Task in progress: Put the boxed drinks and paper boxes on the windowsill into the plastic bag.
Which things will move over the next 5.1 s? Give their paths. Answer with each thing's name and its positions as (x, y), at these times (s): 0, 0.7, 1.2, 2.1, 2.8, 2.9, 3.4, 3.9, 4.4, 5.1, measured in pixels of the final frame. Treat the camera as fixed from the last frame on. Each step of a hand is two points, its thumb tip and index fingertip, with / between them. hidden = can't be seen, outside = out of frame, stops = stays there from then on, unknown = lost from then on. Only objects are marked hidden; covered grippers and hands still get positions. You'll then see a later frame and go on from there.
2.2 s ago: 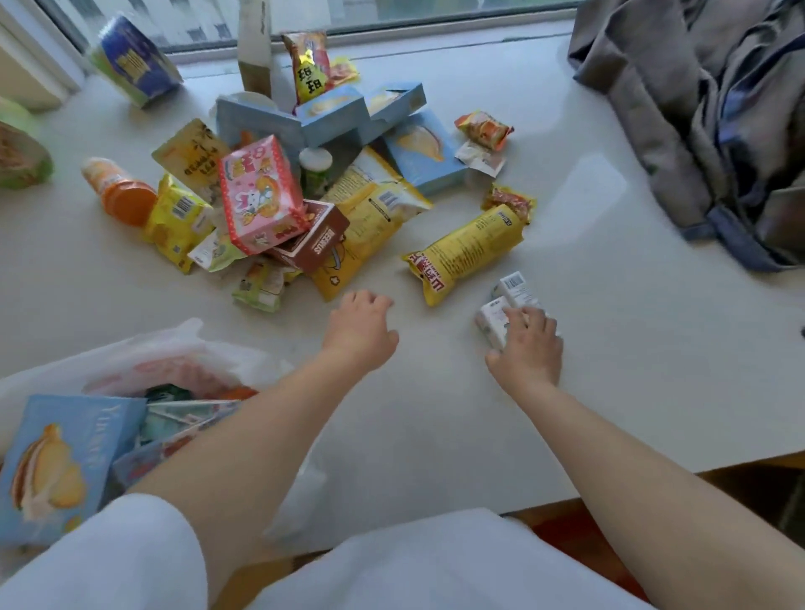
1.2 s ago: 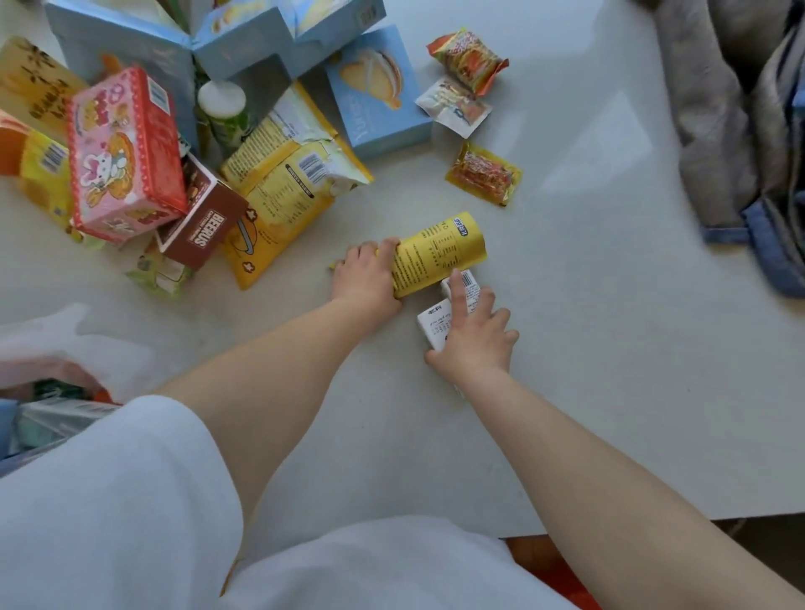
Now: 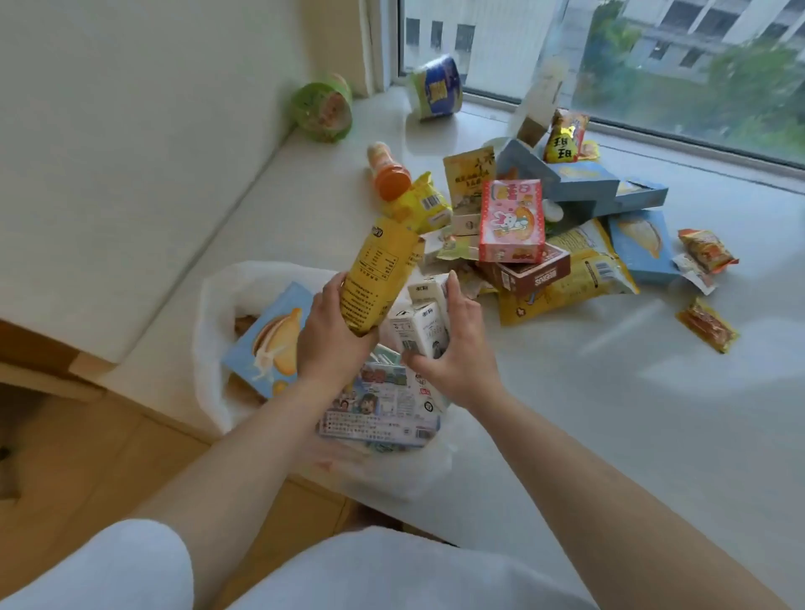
white plastic bag: (327, 377) (327, 377) (327, 377) (336, 373) (321, 375) (323, 372) (329, 375) (342, 389) (349, 376) (346, 378)
long yellow snack bag: (377, 279) (327, 335) (336, 318) (330, 327) stops
bunch of small white milk cartons: (425, 317) (361, 362) (361, 347) (398, 339) (398, 339) (398, 339) (398, 339) (428, 342) (423, 356) (415, 330)
blue cartoon-printed box: (381, 405) (381, 405) (381, 405) (334, 429) (342, 387) (350, 389) (375, 407) (380, 376) stops
left hand: (380, 321)/(346, 272) (345, 382)/(313, 318) (335, 364)/(326, 301) (312, 457)/(316, 421) (334, 417)/(334, 424) (339, 433)/(335, 444) (355, 386)/(353, 399) (420, 352)/(433, 313) (413, 368)/(429, 342) (406, 431)/(415, 425)
right hand: (403, 351)/(453, 267) (361, 391)/(378, 318) (352, 381)/(387, 311) (351, 482)/(350, 412) (366, 388)/(357, 367) (373, 387)/(375, 335) (360, 386)/(359, 381) (457, 386)/(460, 396) (527, 338)/(520, 347) (442, 413)/(496, 414)

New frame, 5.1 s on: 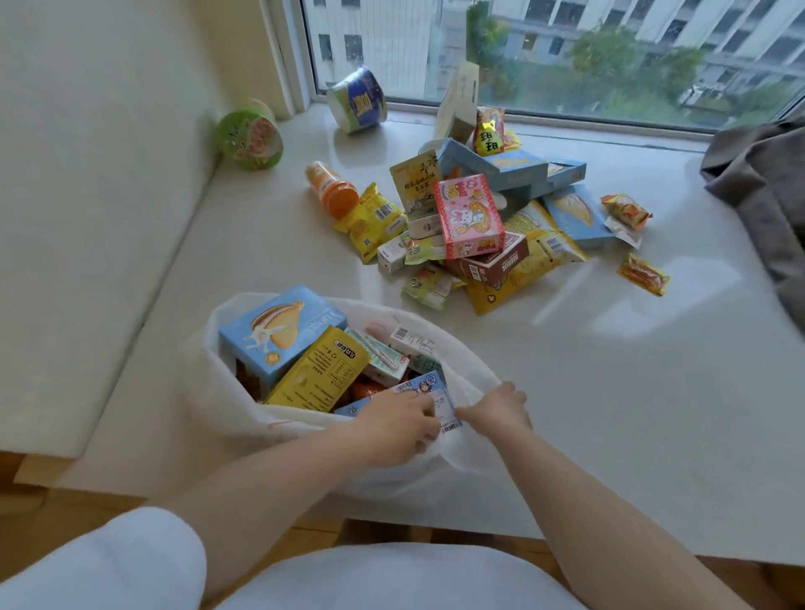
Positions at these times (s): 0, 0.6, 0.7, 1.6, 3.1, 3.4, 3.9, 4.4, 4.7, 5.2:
white plastic bag: (352, 402) (373, 385) (371, 384) (375, 388) (350, 400) (337, 395) (342, 393) (358, 408) (345, 400) (345, 400)
light blue cake box: (279, 332) (279, 332) (279, 332) (284, 335) (195, 355) (195, 355) (195, 355) (260, 400) (277, 392) (338, 385)
left hand: (428, 437)/(434, 429) (493, 400)/(494, 401) (495, 401)/(491, 412) (231, 329)/(245, 332) (231, 351)/(216, 330) (253, 296)/(230, 304) (105, 343)/(89, 322) (259, 417)/(289, 360) (289, 419)/(303, 354) (360, 421)/(366, 342)
right hand: (454, 411)/(500, 398) (509, 336)/(502, 322) (498, 352)/(509, 339) (289, 366)/(303, 296) (259, 316)/(256, 320) (262, 235)/(240, 236) (316, 313)/(319, 294) (495, 414)/(493, 388) (420, 337)/(427, 321) (460, 424)/(476, 399)

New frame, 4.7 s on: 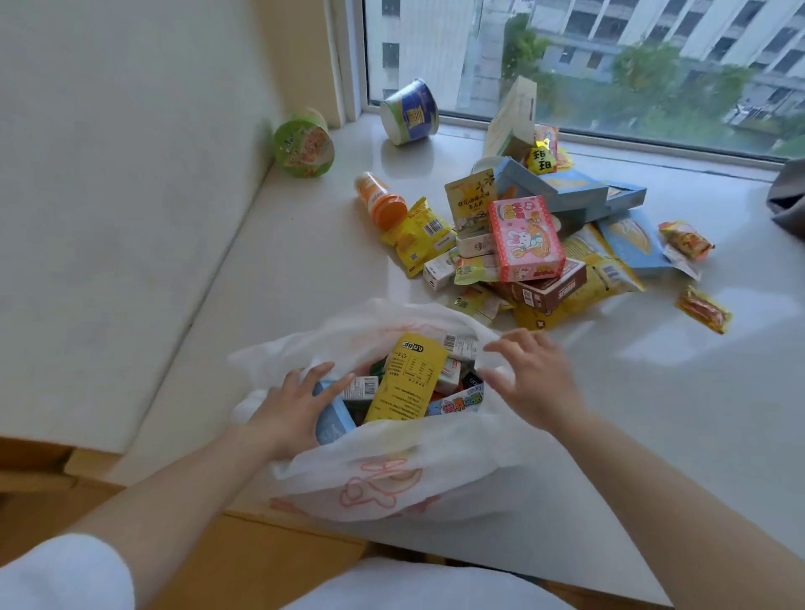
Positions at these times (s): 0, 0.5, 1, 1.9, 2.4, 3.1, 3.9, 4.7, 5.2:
white plastic bag: (390, 421) (390, 421) (456, 418) (470, 431) (470, 431) (470, 431) (470, 431) (439, 427) (450, 414)
light blue cake box: (332, 413) (390, 411) stops
pink rabbit snack box: (526, 238) (526, 238) (526, 238) (537, 273) (557, 283) (555, 304) (519, 376) (524, 351) (494, 349)
white and green milk carton: (475, 245) (475, 245) (475, 245) (494, 250) (519, 255) (464, 255) (469, 395) (432, 370) (432, 370)
left hand: (333, 437)/(350, 370) (406, 446)/(413, 363) (472, 302)/(458, 284) (493, 234)/(477, 253) (521, 263)/(501, 265) (452, 283)/(438, 262) (416, 410)/(439, 372) (425, 320)/(428, 324) (449, 249)/(455, 261)
right hand: (479, 367)/(482, 348) (510, 459)/(524, 432) (526, 278)/(539, 263) (529, 287)/(537, 298) (550, 295)/(550, 305) (552, 316)/(554, 319) (540, 411)/(540, 365) (538, 376)/(544, 345) (518, 372)/(522, 342)

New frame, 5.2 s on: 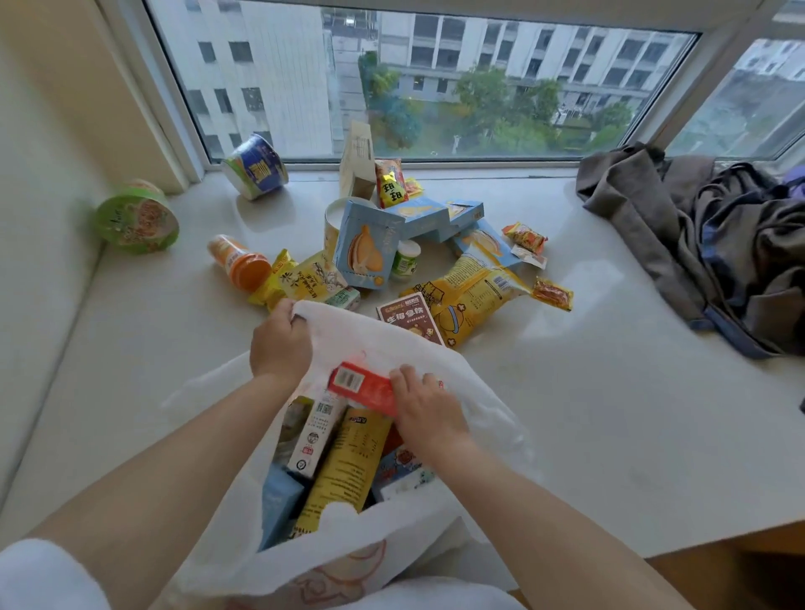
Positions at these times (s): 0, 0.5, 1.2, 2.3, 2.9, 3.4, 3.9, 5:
white plastic bag: (352, 465) (355, 481) (366, 486) stops
pink rabbit snack box: (371, 390) (406, 402) stops
bunch of yellow snack packets: (298, 280) (298, 280) (302, 281) (283, 308) (307, 343) (319, 490) (338, 479) (338, 479)
light green snack packets: (361, 343) (361, 343) (354, 344) (365, 322) (390, 355) (408, 478) (415, 475) (415, 475)
left hand: (297, 307)/(308, 317) (344, 358)/(360, 330) (322, 307)/(300, 292) (287, 301)/(279, 301) (302, 353)/(292, 332) (317, 488)/(301, 471) (357, 365)/(333, 344) (358, 329)/(331, 322)
right hand: (399, 406)/(396, 375) (398, 382)/(412, 373) (360, 334)/(369, 314) (366, 326)/(366, 316) (383, 349)/(386, 339) (413, 453)/(404, 450) (388, 370)/(391, 370) (390, 325)/(417, 324)

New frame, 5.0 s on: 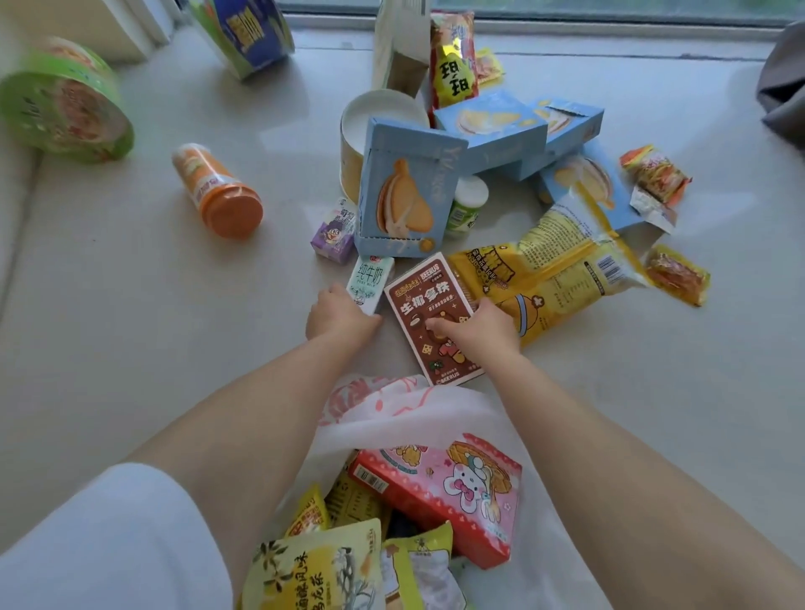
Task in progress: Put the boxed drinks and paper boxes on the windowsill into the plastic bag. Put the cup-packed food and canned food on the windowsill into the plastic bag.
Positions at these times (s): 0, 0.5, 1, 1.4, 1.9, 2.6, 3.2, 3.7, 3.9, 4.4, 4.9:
white plastic bag: (402, 509) (402, 509) (402, 509) (377, 489) (351, 496) (365, 424) (347, 449) stops
white and green milk carton: (367, 284) (346, 269) (348, 523) (320, 549) hidden hidden hidden hidden hidden hidden hidden
brown biscuit box: (438, 319) (486, 299) (485, 430) (400, 439) (297, 503) (274, 454) stops
orange drink cup: (218, 191) (218, 191) (218, 191) (218, 191) (218, 191) (218, 191) (218, 191) (218, 191) (218, 191) (218, 191) (236, 182)
left hand: (380, 311)/(344, 293) (355, 297)/(337, 274) (333, 538)/(323, 475) (253, 475)/(232, 438) (61, 433)/(80, 430) outside outside (210, 601)/(143, 518) (142, 520)/(122, 505) (46, 214)/(36, 195) (90, 94)/(38, 10)
right hand: (424, 318)/(465, 312) (485, 302)/(517, 295) (488, 464)/(533, 443) (404, 510)/(435, 466) (293, 591)/(290, 515) (527, 491)/(583, 467) (613, 470)/(603, 498) (440, 515)/(446, 431) (341, 468)/(342, 391) (180, 236)/(198, 199) (193, 181)/(226, 153)

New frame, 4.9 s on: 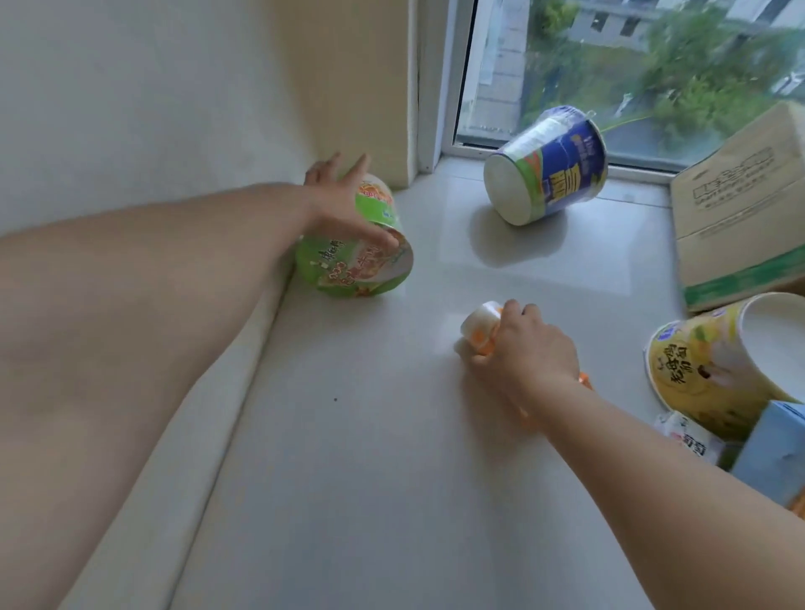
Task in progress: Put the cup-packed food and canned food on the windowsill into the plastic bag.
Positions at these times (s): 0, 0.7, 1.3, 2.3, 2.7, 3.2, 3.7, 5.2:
green instant noodle cup: (356, 243) (367, 365) hidden hidden hidden hidden hidden outside
orange drink cup: (522, 358) (561, 474) hidden hidden hidden hidden hidden hidden
left hand: (395, 242)/(364, 151) (395, 374)/(327, 293) unknown
right hand: (465, 347)/(506, 317) (511, 432)/(553, 383) unknown

